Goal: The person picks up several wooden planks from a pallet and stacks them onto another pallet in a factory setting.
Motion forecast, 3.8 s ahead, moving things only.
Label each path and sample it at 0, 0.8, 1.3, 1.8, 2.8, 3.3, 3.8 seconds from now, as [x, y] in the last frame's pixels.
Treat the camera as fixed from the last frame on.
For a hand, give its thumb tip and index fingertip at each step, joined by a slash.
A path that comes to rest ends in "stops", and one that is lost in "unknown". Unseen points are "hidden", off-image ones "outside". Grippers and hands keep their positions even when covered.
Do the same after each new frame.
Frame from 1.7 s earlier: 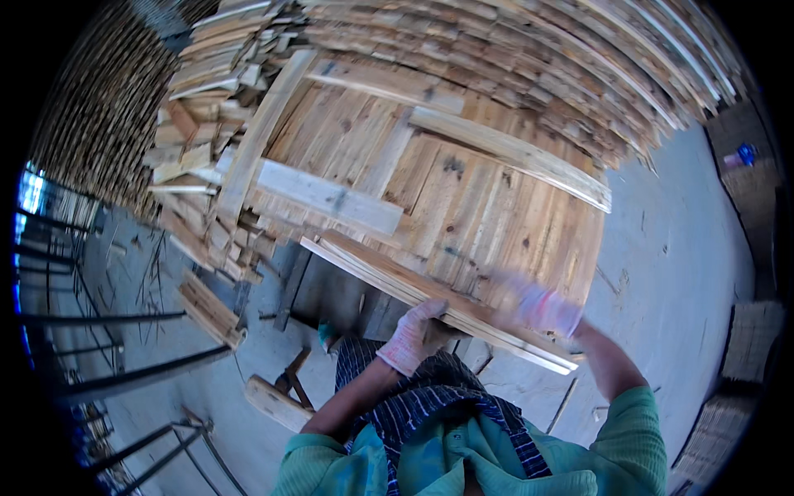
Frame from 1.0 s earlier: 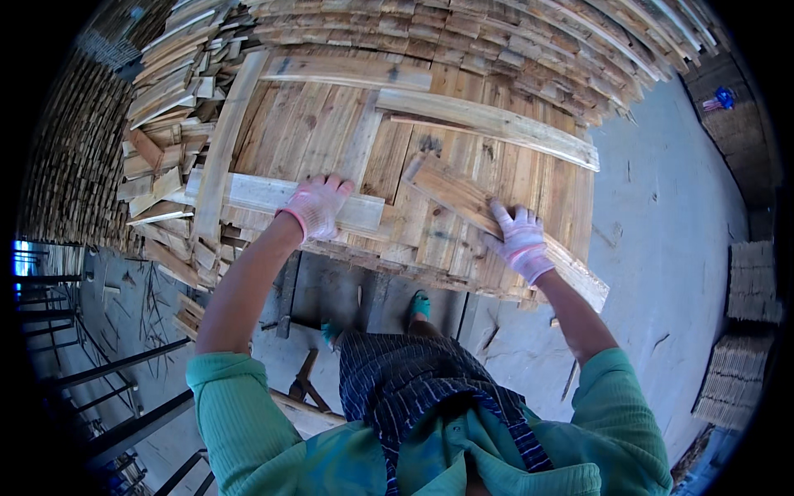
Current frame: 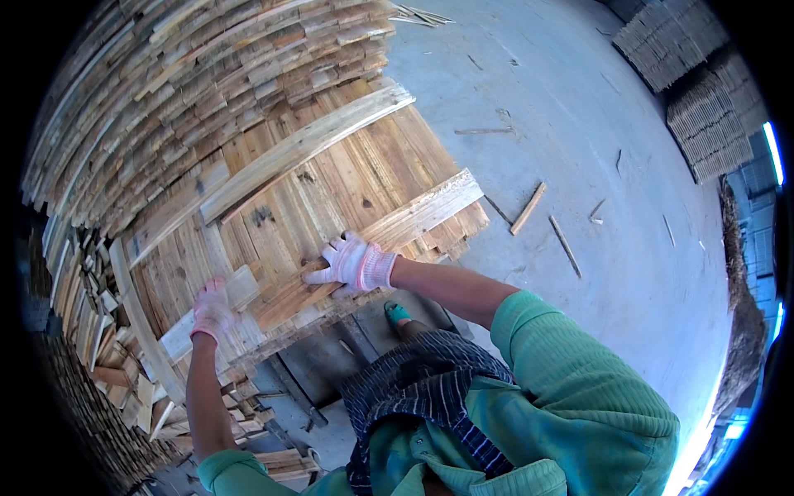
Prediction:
bundle of long tan planks: [370, 246] [353, 281] [343, 354] stops
wooden bench: [333, 490] [333, 490] [333, 490] outside [439, 449] outside outside
left hand: [240, 318]/[221, 278] [320, 390]/[305, 391] [442, 406]/[442, 402] [433, 430]/[433, 428] [484, 418]/[489, 414] [525, 446]/[529, 445] [524, 455]/[533, 463]
right hand: [340, 296]/[312, 277] [335, 279]/[312, 255] [334, 254]/[311, 235] [333, 281]/[312, 266] [386, 447]/[389, 432] outside/[445, 485] [467, 480]/[455, 475]

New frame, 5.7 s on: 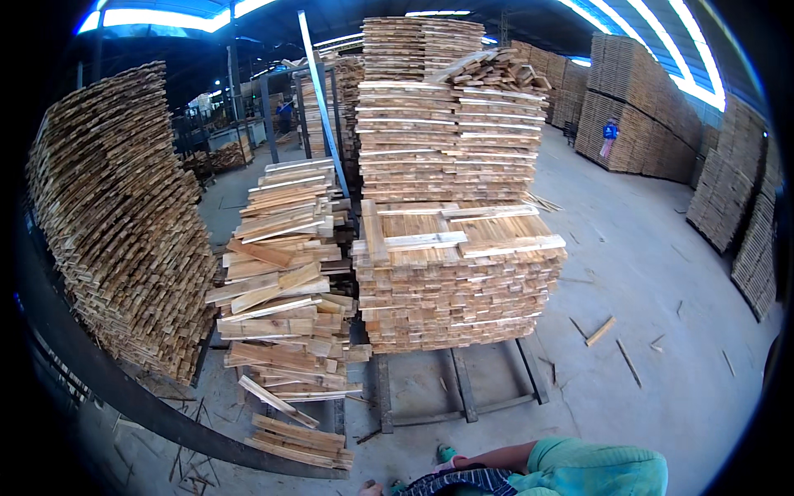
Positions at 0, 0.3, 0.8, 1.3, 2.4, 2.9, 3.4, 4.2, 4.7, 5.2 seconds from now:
metal cart loaded with loose planks: [285, 304] [285, 304] [285, 304] [285, 304] [285, 304] [285, 304] [285, 304] [215, 368] [189, 368] [183, 410]
left hand: [382, 474]/[376, 474] [398, 479]/[387, 475] [394, 474]/[382, 475] [403, 475]/[391, 476] outside [277, 466]/[253, 461] [258, 453]/[241, 442] [266, 468]/[253, 435] [132, 412]/[115, 396] [150, 403]/[149, 386]

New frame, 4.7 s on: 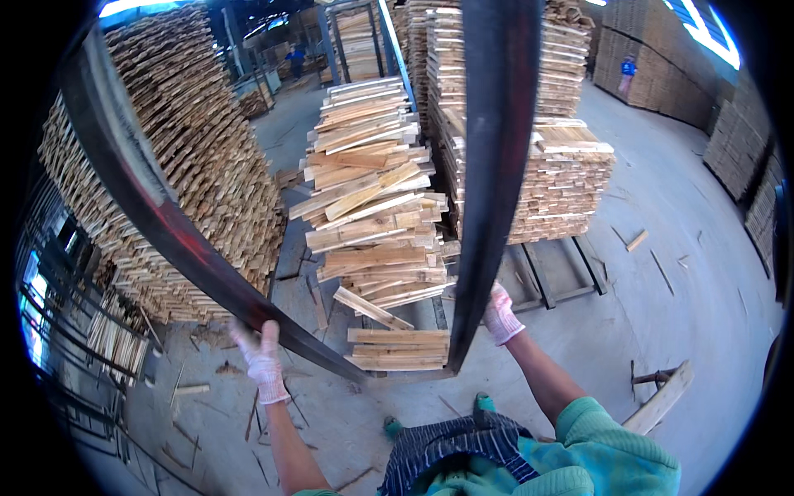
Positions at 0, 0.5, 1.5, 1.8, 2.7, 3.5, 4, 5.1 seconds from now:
metal cart loaded with loose planks: [376, 229] [378, 254] [364, 274] [364, 275] [376, 288] [386, 280] [405, 250] [384, 262]
left hand: [272, 322]/[236, 314] [287, 308]/[284, 288] [263, 396]/[256, 383] [280, 419]/[273, 407] [271, 423]/[264, 408] [258, 429]/[255, 420] [251, 437]/[252, 428] [499, 439]/[498, 437]
right hand: [487, 273]/[469, 268] [513, 269]/[498, 265] [524, 363]/[506, 353] [544, 379]/[529, 373] [530, 383]/[520, 378] [544, 395]/[518, 385] [525, 407]/[504, 411] [595, 311]/[587, 322]

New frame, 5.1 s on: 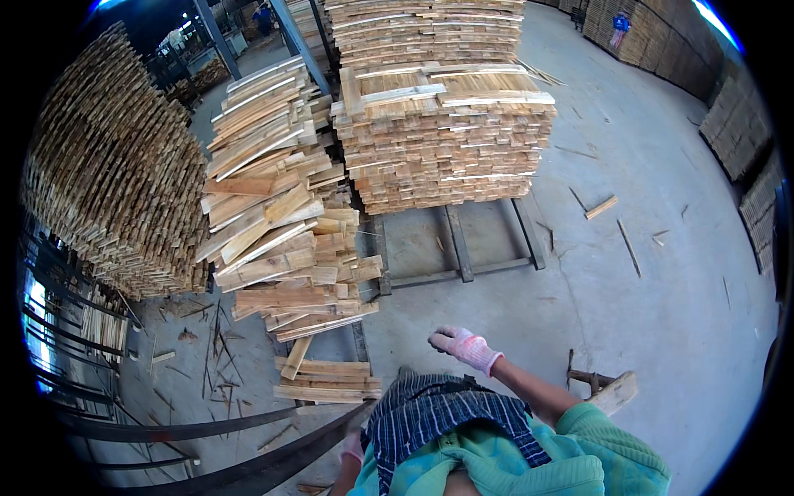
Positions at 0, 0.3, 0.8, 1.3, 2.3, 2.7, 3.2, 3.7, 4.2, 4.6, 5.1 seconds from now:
yellowish short planks: [266, 223] [266, 223] [266, 223] [273, 231] [256, 237] [303, 234] [361, 253] [437, 233] [418, 238] stops
reddish-brown short planks: [239, 186] [239, 186] [239, 186] [239, 186] [247, 199] [288, 196] [425, 219] [498, 234] [497, 253] [491, 262] [493, 250]
left hand: [359, 427]/[359, 425] [363, 360]/[362, 356] [298, 251]/[292, 253] [257, 216]/[244, 231] [282, 225]/[272, 243] [316, 232]/[322, 239] [402, 266]/[378, 272] [426, 249]/[430, 236] [391, 244]/[404, 232] [404, 250]/[409, 230] [413, 248]/[416, 230]
right hand: [432, 339]/[432, 344] [437, 317]/[437, 324] [420, 265]/[427, 269] [305, 194]/[307, 193] [291, 190]/[273, 185] [329, 217]/[324, 207] [472, 243]/[461, 234] [533, 251]/[522, 240] [540, 244]/[525, 236] [523, 254]/[519, 241] [496, 258]/[488, 244]

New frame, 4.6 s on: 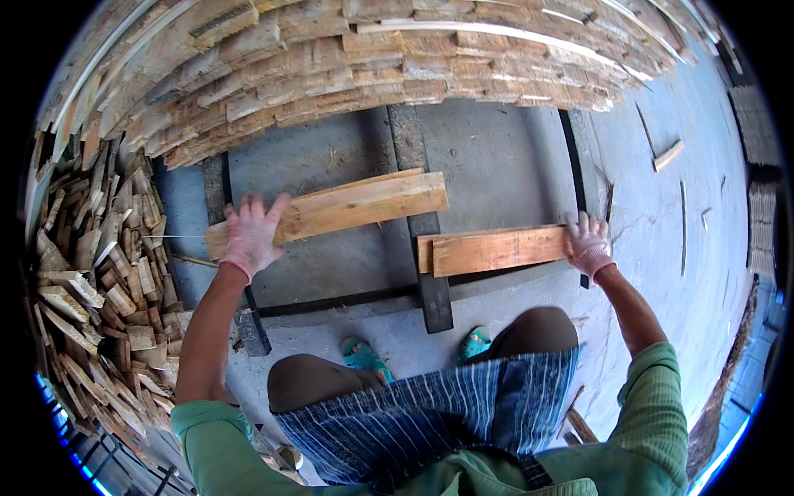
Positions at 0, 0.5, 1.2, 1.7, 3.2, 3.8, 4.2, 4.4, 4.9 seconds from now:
yellowish short planks: [329, 211] [315, 208] [309, 178] [309, 180] [297, 165] stops
reddish-brown short planks: [499, 250] [513, 245] [512, 153] [510, 150] [520, 144] stops
bundle of pale yellow planks: hidden hidden hidden hidden hidden [79, 333] [185, 241] [317, 218] [388, 207]
bundle of light brown planks: hidden hidden hidden hidden hidden hidden [90, 423] [96, 428] [117, 432]
left hand: [282, 246]/[288, 188] [304, 234]/[307, 184] [293, 208]/[301, 160] [298, 205]/[305, 158] [60, 360]/[54, 351] [102, 399]/[82, 386] [80, 393]/[72, 382] [100, 429]/[91, 423] [114, 421]/[104, 430]
right hand: [572, 250]/[568, 216] [515, 260]/[501, 219] [516, 173]/[492, 130] [519, 169]/[496, 131] [177, 280]/[166, 247] [139, 345]/[87, 285] [346, 232]/[257, 191] [457, 221]/[392, 187] [460, 235]/[450, 217]

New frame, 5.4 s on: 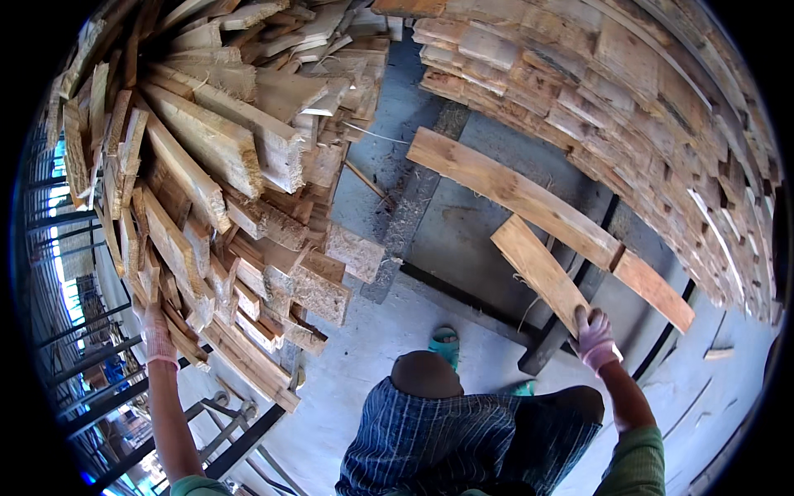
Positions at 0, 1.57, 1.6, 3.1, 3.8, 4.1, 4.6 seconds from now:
bundle of pale yellow planks: [548, 280] [597, 364] [597, 364] [586, 373] stops
bundle of light brown planks: [139, 291] [508, 285] [510, 291] [495, 319] [485, 319] [473, 319] [489, 317]
left hand: [154, 289]/[142, 286] [425, 292]/[445, 264] [436, 297]/[454, 265] [465, 312]/[504, 284] [466, 317]/[506, 296] [469, 316]/[507, 297] [473, 314]/[502, 279]
right hand: [574, 342]/[583, 307] [604, 401]/[616, 380] [604, 402]/[617, 381] [579, 379]/[579, 356] [573, 387]/[576, 362] [576, 387]/[578, 363] [573, 382]/[580, 357]

